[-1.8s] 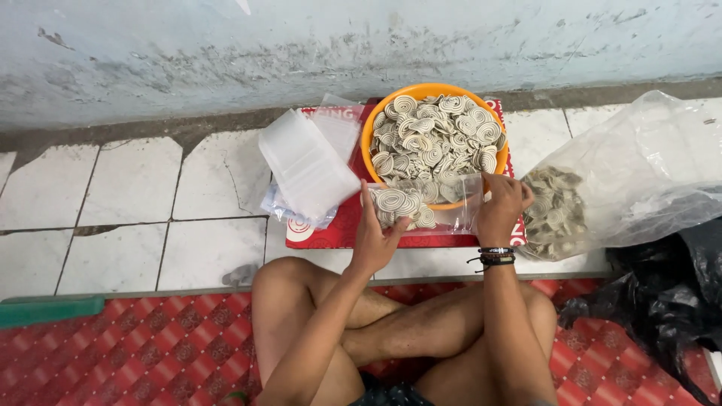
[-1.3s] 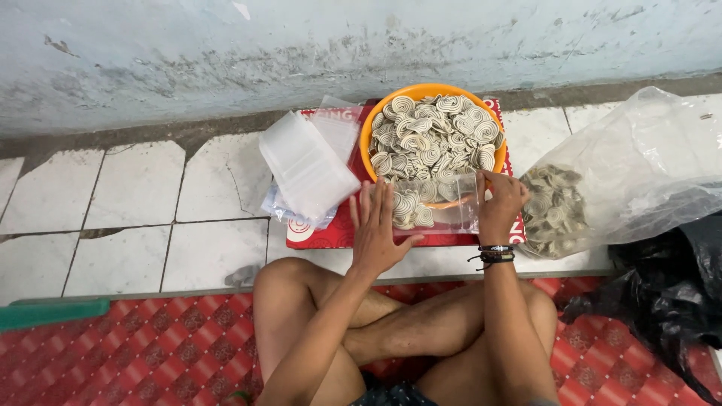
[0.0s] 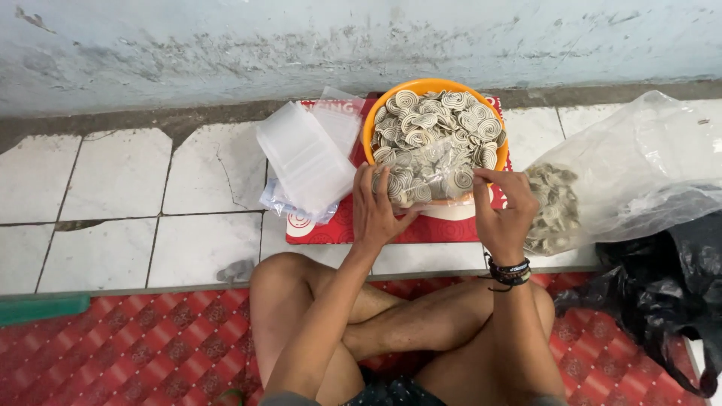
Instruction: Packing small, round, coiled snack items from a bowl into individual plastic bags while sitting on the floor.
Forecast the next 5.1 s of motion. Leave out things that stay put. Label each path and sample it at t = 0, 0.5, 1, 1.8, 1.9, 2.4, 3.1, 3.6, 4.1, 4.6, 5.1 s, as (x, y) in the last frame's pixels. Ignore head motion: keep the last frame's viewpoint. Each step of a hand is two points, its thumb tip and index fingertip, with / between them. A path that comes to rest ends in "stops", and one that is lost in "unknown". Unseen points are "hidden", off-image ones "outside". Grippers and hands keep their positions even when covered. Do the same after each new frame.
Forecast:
clear plastic bag partly filled with coiled snacks: (422, 180) (417, 183) (413, 192) (415, 191) (415, 191) (419, 196) (424, 187) (425, 180) stops
round coiled snack: (460, 179) (417, 193) hidden hidden hidden hidden hidden hidden hidden hidden hidden
left hand: (424, 203)/(389, 164) (416, 201)/(386, 169) (418, 205)/(390, 180) (418, 213)/(395, 172) (421, 213)/(397, 172) (414, 207)/(399, 170) (421, 205)/(404, 167) (412, 195)/(396, 165) (411, 196)/(397, 165) (412, 195)/(398, 165) (427, 213)/(398, 166)
right hand: (476, 175)/(474, 170) (439, 199)/(440, 191) (420, 208)/(427, 204) (407, 225)/(422, 208) (409, 224)/(423, 210) (425, 216)/(428, 200) (455, 184)/(443, 178) (470, 190)/(475, 173) (464, 194)/(465, 176) (462, 197)/(464, 177) (467, 173)/(471, 175)

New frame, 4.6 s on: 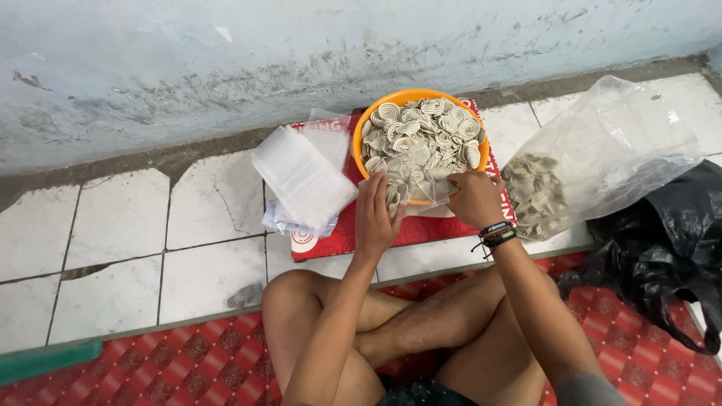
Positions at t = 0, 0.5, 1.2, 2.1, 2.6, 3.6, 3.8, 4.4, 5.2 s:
round coiled snack: hidden hidden (458, 162) (414, 201) hidden hidden hidden hidden hidden
left hand: (404, 202)/(388, 175) (421, 216)/(388, 176) (417, 210)/(390, 176) (420, 212)/(392, 179) (420, 215)/(397, 181) (413, 208)/(387, 175) (407, 209)/(393, 178) (405, 205)/(391, 175) (413, 217)/(393, 178)
right hand: (450, 199)/(449, 181) (452, 175)/(456, 178) (470, 164)/(485, 144) (439, 183)/(429, 189) (410, 200)/(415, 198) (430, 200)/(423, 195) (428, 206)/(418, 204) (417, 229)/(410, 195) (423, 211)/(420, 197)

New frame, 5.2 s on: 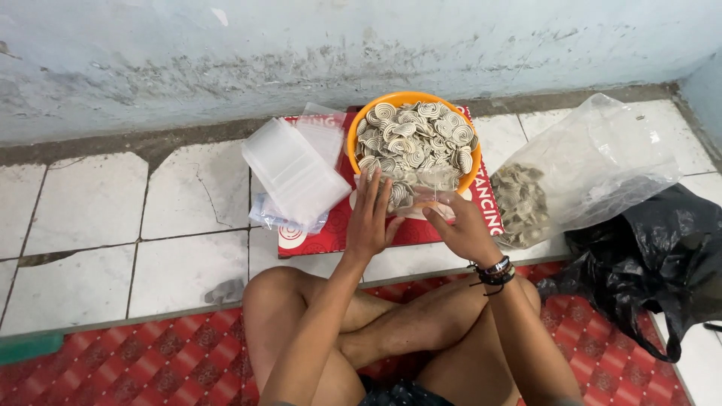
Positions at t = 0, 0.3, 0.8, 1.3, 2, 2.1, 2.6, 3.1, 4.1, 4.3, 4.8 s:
right hand: (422, 212)/(420, 198) (427, 207)/(417, 202) (425, 207)/(419, 206) (424, 209)/(420, 202) (422, 210)/(410, 205) (420, 209)/(409, 204) (422, 207)/(412, 204) (489, 185)/(489, 174) (440, 189)/(451, 184) (451, 182)/(455, 182) (461, 172)/(464, 169)

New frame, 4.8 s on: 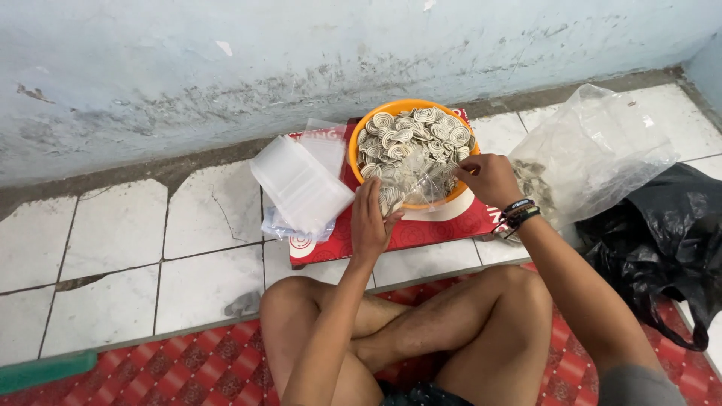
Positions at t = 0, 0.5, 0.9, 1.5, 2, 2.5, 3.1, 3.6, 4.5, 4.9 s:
round coiled snack: (448, 173) (449, 160) (425, 173) (407, 181) hidden hidden hidden hidden hidden hidden
right hand: (459, 172)/(462, 169) (461, 162)/(460, 160) (434, 181)/(436, 174) (430, 181)/(424, 173) (428, 176)/(422, 177) (420, 193)/(421, 189) (410, 198)/(409, 186) (418, 201)/(417, 197) (421, 209)/(422, 208) (417, 214)/(418, 210)

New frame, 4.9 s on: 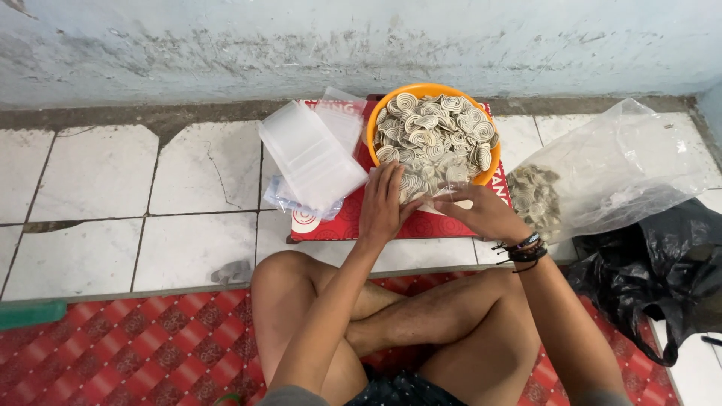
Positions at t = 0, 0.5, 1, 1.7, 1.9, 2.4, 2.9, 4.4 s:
right hand: (438, 207)/(436, 203) (437, 203)/(439, 180) (439, 201)/(437, 196) (438, 213)/(432, 188) (436, 211)/(431, 189) (436, 209)/(435, 181) (437, 209)/(439, 180) (433, 210)/(436, 189)

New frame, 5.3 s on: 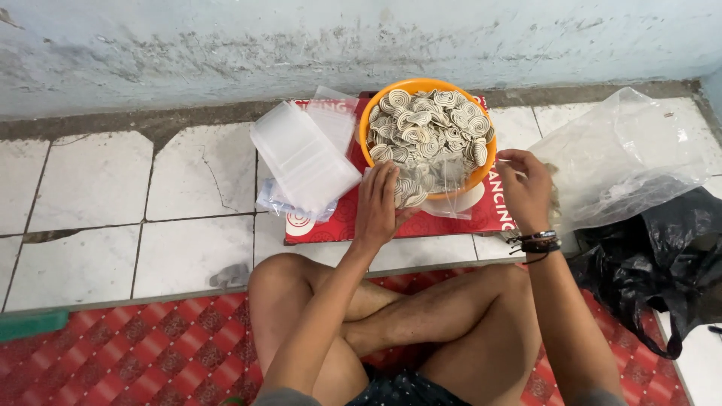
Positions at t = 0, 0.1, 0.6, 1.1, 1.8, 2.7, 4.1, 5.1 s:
right hand: (500, 165)/(501, 154) (487, 170)/(492, 156) (467, 158)/(477, 142) (482, 163)/(487, 147) (465, 166)/(475, 152) (459, 156)/(472, 144) (464, 159)/(473, 145) (463, 160)/(474, 146)

